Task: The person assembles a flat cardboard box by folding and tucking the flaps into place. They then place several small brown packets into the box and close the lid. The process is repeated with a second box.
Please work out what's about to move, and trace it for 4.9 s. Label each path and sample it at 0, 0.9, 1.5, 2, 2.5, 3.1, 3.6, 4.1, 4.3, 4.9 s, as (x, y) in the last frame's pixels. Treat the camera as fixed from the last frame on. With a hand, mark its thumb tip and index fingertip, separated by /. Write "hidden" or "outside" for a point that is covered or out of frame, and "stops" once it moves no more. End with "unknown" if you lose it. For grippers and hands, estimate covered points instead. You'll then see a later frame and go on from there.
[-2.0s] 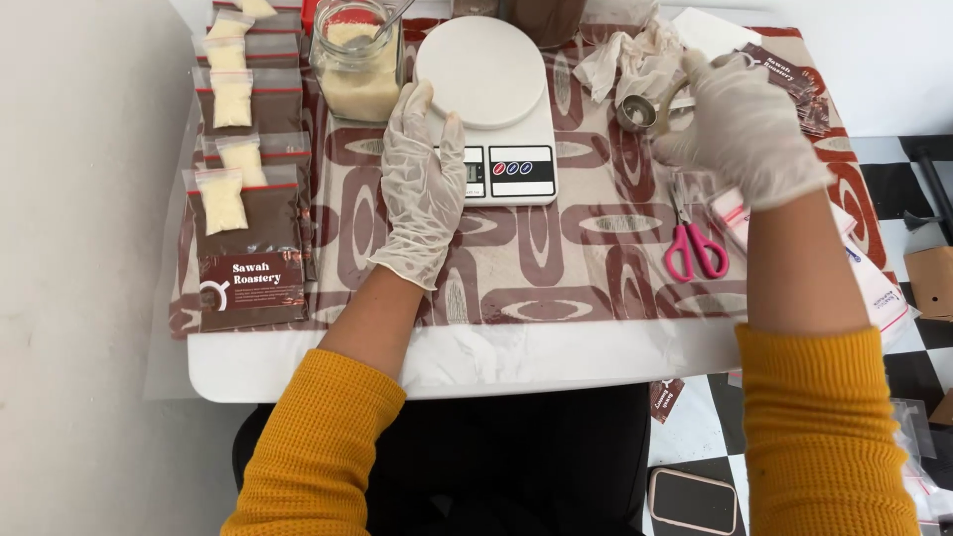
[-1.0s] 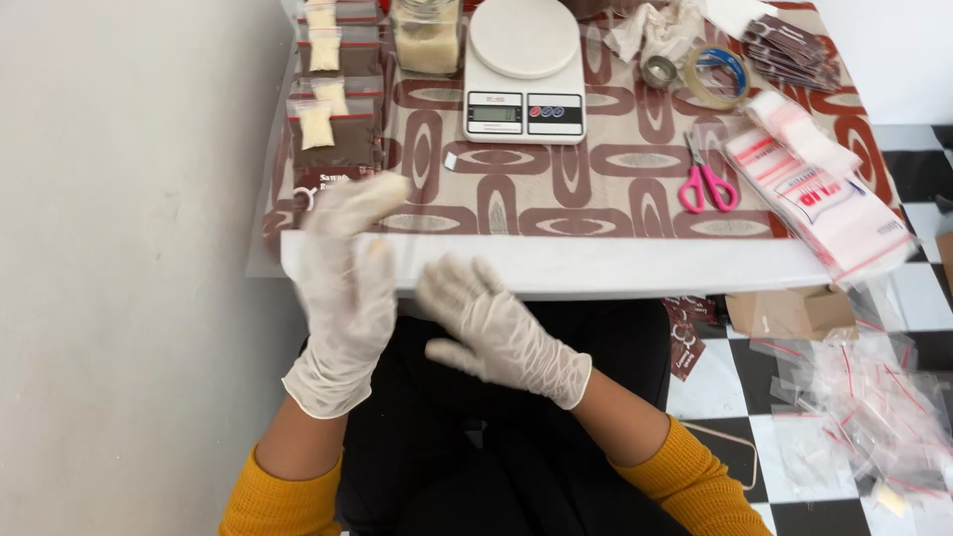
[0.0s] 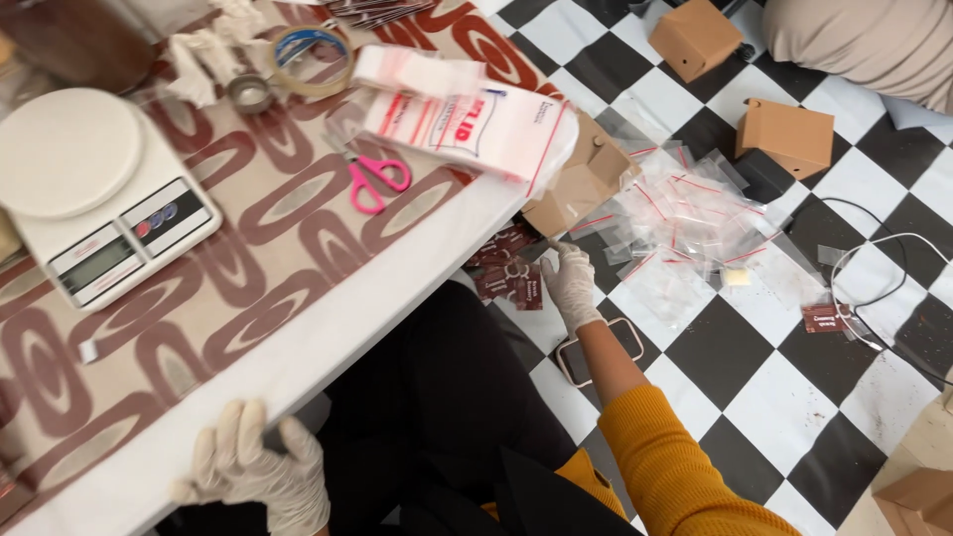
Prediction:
brown cardboard box: (581, 176) (606, 170) (673, 115) (131, 234) (89, 329) (118, 333) (160, 329) (161, 331) (153, 321) (161, 259)
small clear plastic bag: hidden hidden (639, 251) (351, 457) (380, 484) (643, 243) hidden hidden hidden hidden
small white paper scrap: hidden hidden hidden hidden (35, 388) (35, 388) (243, 359) hidden hidden hidden
left hand: (284, 427)/(253, 410) (288, 422)/(256, 407) (297, 410)/(273, 401) (229, 507)/(205, 421) (232, 515)/(203, 456) (247, 467)/(222, 461) (271, 499)/(261, 485) (243, 526)/(239, 509) (225, 521)/(224, 504) (234, 435)/(151, 435)
right hand: (541, 258)/(549, 240) (637, 192)/(628, 197) (753, 181)/(744, 139) (202, 360)/(195, 371) (429, 492)/(370, 436) (652, 273)/(665, 273) (287, 355)/(258, 311) (518, 167)/(568, 110) (371, 417)/(313, 346) (306, 285)/(285, 266)

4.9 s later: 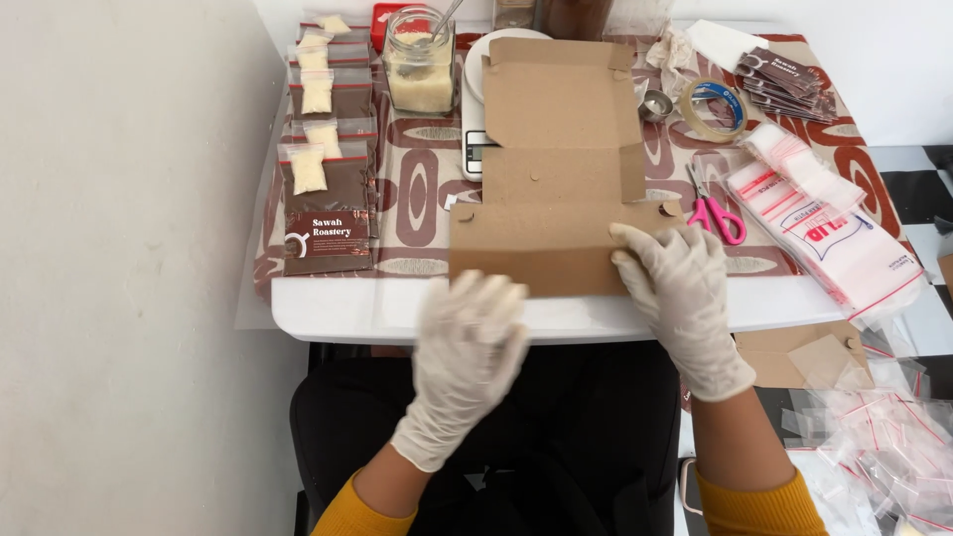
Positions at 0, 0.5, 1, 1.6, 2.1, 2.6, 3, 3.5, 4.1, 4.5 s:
brown cardboard box: (563, 176) (562, 168) (558, 176) (570, 191) (594, 275) (497, 162) (469, 163) (421, 143) stops
left hand: (524, 325)/(517, 286) (572, 345)/(549, 271) (490, 282)/(442, 223) (466, 321)/(493, 282) (546, 398)/(597, 393) (545, 394)/(583, 369) (502, 252)/(519, 233) (538, 208)/(532, 188) (530, 191)/(528, 199) (523, 192)/(533, 203)
right hand: (616, 258)/(615, 235) (549, 315)/(559, 260) (544, 315)/(558, 262) (549, 354)/(538, 349) (741, 443)/(736, 465) (707, 288)/(692, 324) (604, 227)/(596, 208) (539, 182)/(534, 170) (558, 209)/(550, 192) (555, 202)/(551, 180)

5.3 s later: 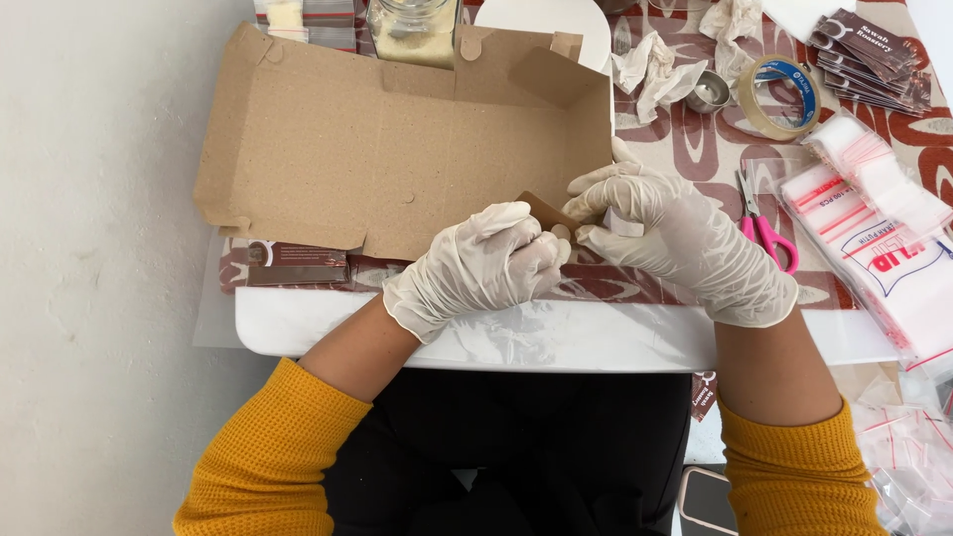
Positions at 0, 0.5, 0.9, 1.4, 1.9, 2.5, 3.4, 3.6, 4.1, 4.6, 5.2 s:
left hand: (556, 236)/(536, 255) (552, 230)/(555, 241) (568, 245)/(558, 232) (565, 235)/(560, 233) (558, 225)/(541, 242) (568, 245)/(552, 241) (561, 236)/(568, 241) (559, 227)/(576, 233) (555, 218)/(589, 220) (549, 200)/(566, 202) (556, 217)/(582, 193)
right hand: (586, 235)/(572, 216) (586, 237)/(571, 221) (586, 228)/(573, 215) (582, 228)/(568, 218) (589, 233)/(581, 218) (579, 225)/(558, 207) (591, 221)/(550, 210) (586, 224)/(553, 211) (594, 205)/(555, 206) (555, 252)/(554, 183) (581, 229)/(590, 222)

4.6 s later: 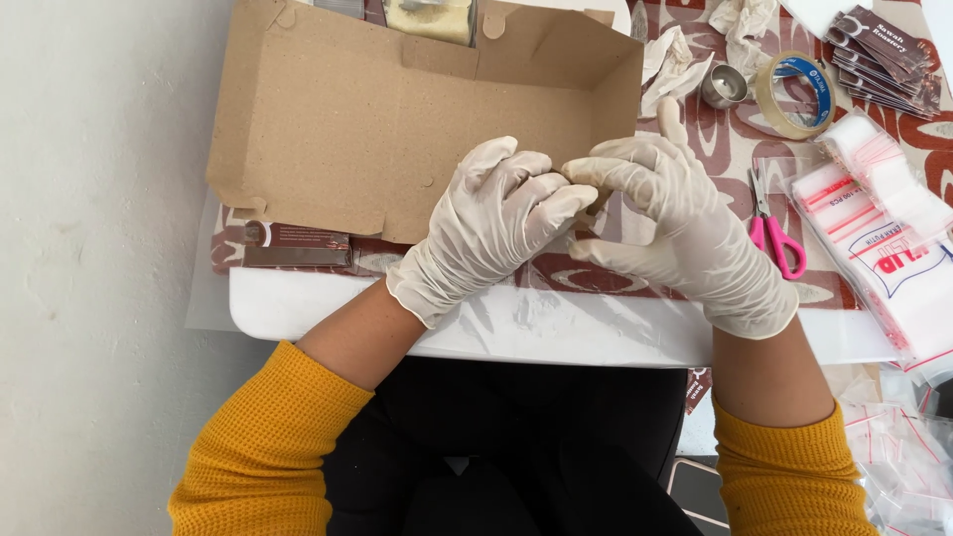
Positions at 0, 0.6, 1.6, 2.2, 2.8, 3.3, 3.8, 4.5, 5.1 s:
brown cardboard box: (429, 122) (435, 138) (442, 143) (454, 141) (489, 129) (471, 132) (472, 131) (472, 134) (466, 128)
left hand: (567, 187)/(586, 191) (571, 205)/(602, 181) (431, 274)/(435, 214) (442, 220)/(438, 209) (498, 201)/(506, 170) (485, 221)/(495, 177) (487, 187)/(492, 174) (483, 201)/(503, 197) (488, 187)/(505, 183)
right hand: (571, 242)/(575, 170) (593, 219)/(603, 213) (520, 249)/(510, 233) (531, 254)/(514, 240) (522, 222)/(523, 225) (518, 219)/(488, 239) (502, 240)/(494, 241) (510, 232)/(511, 240) (510, 227)/(519, 242)

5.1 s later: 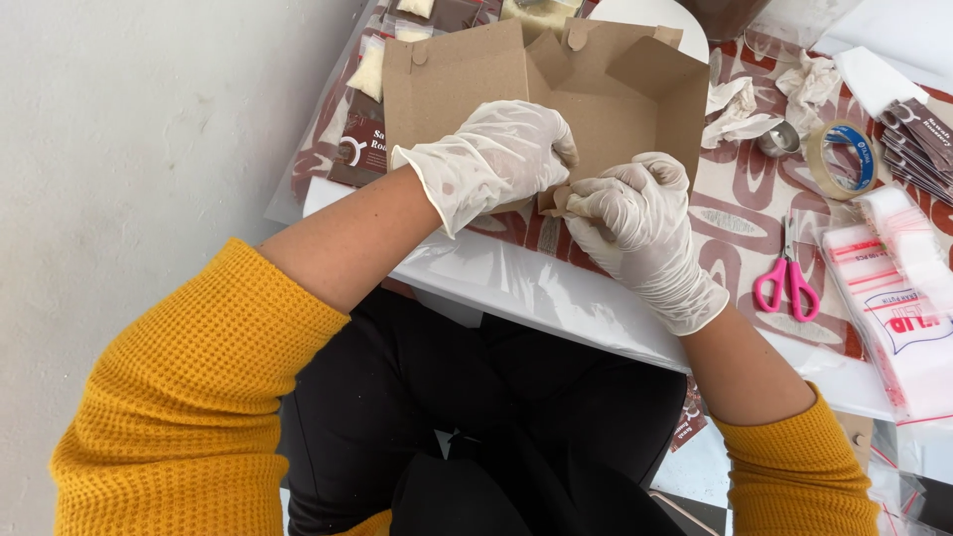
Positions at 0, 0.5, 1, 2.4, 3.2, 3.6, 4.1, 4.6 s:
left hand: (553, 170)/(568, 172) (555, 169)/(579, 168) (552, 179)/(562, 179) (552, 183)/(556, 189) (553, 188)/(551, 184) (554, 181)/(563, 186) (545, 182)/(561, 189) (580, 167)/(571, 176)

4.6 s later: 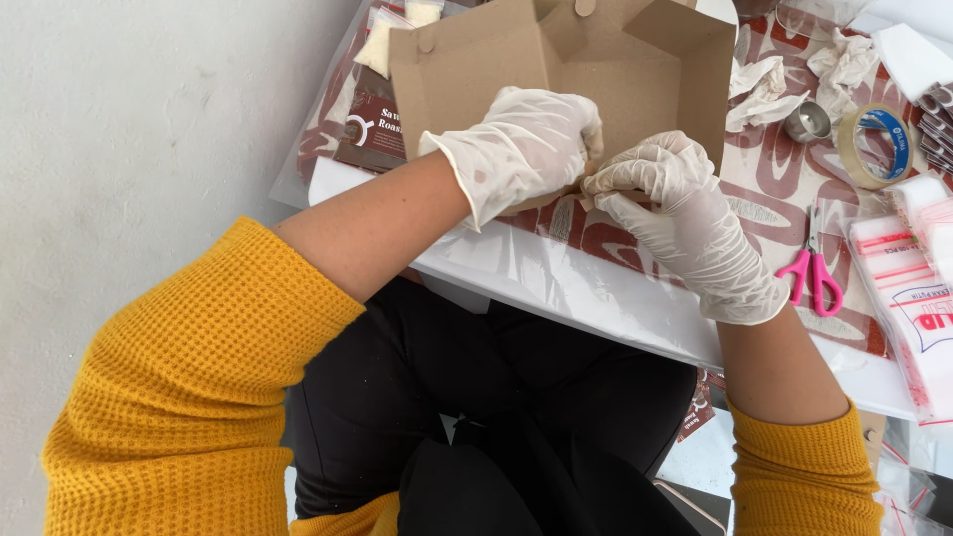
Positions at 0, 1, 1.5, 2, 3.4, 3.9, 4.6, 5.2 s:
brown cardboard box: (566, 86) (571, 85) (581, 87) (585, 89) (649, 179) (664, 255) (673, 193) (668, 165)
left hand: (596, 152)/(587, 161) (586, 180)/(599, 172) (589, 189)/(595, 174) (600, 221)/(599, 172) (576, 196)/(567, 123) (539, 244)/(520, 209) (644, 157)/(626, 82) (571, 218)/(569, 205)
right hand: (595, 187)/(592, 195) (605, 201)/(611, 189) (616, 197)/(639, 202) (607, 197)/(637, 175) (797, 206)/(801, 183) (773, 300)/(740, 249) (705, 268)/(700, 235) (574, 284)/(573, 256)

